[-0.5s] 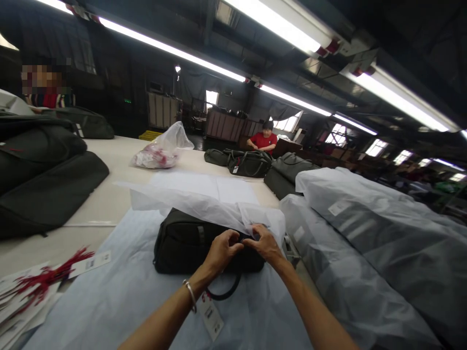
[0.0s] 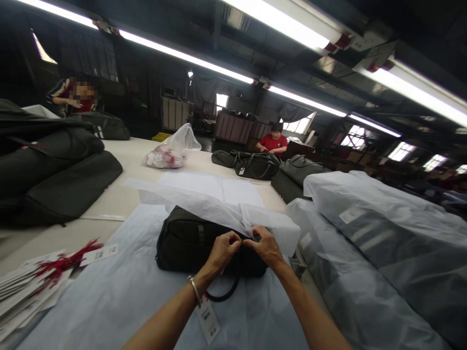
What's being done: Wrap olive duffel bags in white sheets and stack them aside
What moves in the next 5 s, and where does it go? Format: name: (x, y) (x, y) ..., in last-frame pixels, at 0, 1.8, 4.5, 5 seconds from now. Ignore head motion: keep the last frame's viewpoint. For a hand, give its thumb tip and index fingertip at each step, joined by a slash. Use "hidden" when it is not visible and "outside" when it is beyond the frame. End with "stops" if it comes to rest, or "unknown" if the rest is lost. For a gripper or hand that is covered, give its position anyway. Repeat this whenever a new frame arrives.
olive duffel bag with white stripes: (209, 245) (180, 240) hidden (208, 249)
white translucent wrapping sheet: (212, 216) (123, 274) hidden (201, 222)
left hand: (240, 243)/(240, 245) outside outside/(90, 333) (154, 281)/(169, 261)

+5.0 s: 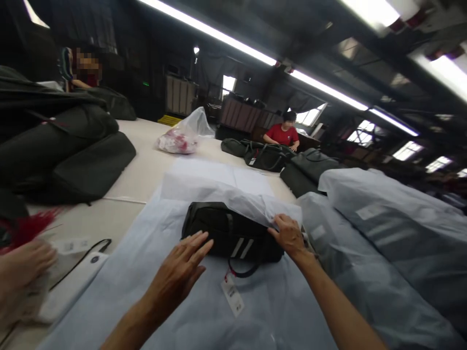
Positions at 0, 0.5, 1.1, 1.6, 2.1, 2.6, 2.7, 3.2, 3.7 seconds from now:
olive duffel bag with white stripes: (232, 234) (237, 233) (233, 229) (235, 229) (237, 228) (245, 228) (244, 225) (236, 223) (240, 215)
white translucent wrapping sheet: (226, 209) (235, 205) (232, 201) (236, 202) (234, 198) (237, 199) (236, 196) (243, 184) (243, 184)
left hand: (196, 261)/(208, 244) (215, 197)/(226, 191) (214, 198)/(227, 191) (218, 201)/(223, 200) (223, 193)/(227, 194) (242, 251)/(262, 242) (245, 236)/(260, 225) (240, 189)/(248, 178) (232, 247)/(235, 246)
right hand: (271, 227)/(273, 224) (270, 225)/(269, 215) (268, 221)/(267, 214) (276, 219)/(269, 215) (277, 215)/(272, 213) (286, 180)/(284, 179) (288, 176)/(287, 170) (265, 197)/(266, 201) (268, 172)/(263, 172)

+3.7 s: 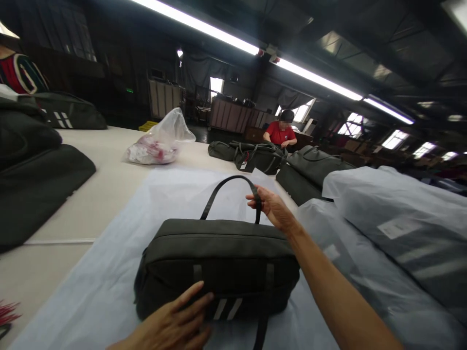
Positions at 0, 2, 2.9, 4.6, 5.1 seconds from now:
olive duffel bag with white stripes: (217, 270) (214, 252) (223, 260) (218, 268) (232, 266)
right hand: (257, 190)/(252, 188) (299, 270)/(290, 255) (208, 331)/(210, 303) (232, 215)/(234, 216) (239, 190)/(241, 184)

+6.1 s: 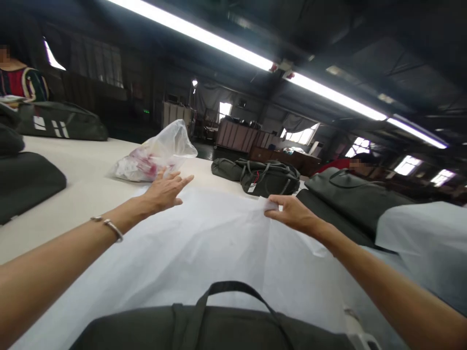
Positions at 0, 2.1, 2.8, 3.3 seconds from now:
olive duffel bag with white stripes: (215, 332) (215, 332) outside outside
white translucent wrapping sheet: (212, 253) outside outside hidden
right hand: (267, 213)/(268, 213) outside unknown

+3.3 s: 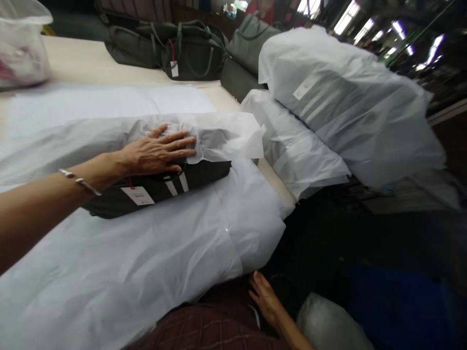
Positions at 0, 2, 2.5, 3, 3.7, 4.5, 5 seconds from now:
olive duffel bag with white stripes: (157, 180) (141, 166) stops
white translucent wrapping sheet: (146, 224) (148, 179) (134, 194) (117, 170) (123, 159) (143, 146) (158, 136)
left hand: (181, 165)/(194, 153) (43, 180)/(58, 161) unknown
right hand: (258, 273)/(253, 269) (176, 102)/(184, 109) (183, 108)/(185, 108) (188, 101)/(192, 104) (184, 101)/(186, 103) (256, 111)/(261, 112) (255, 121)/(253, 131)

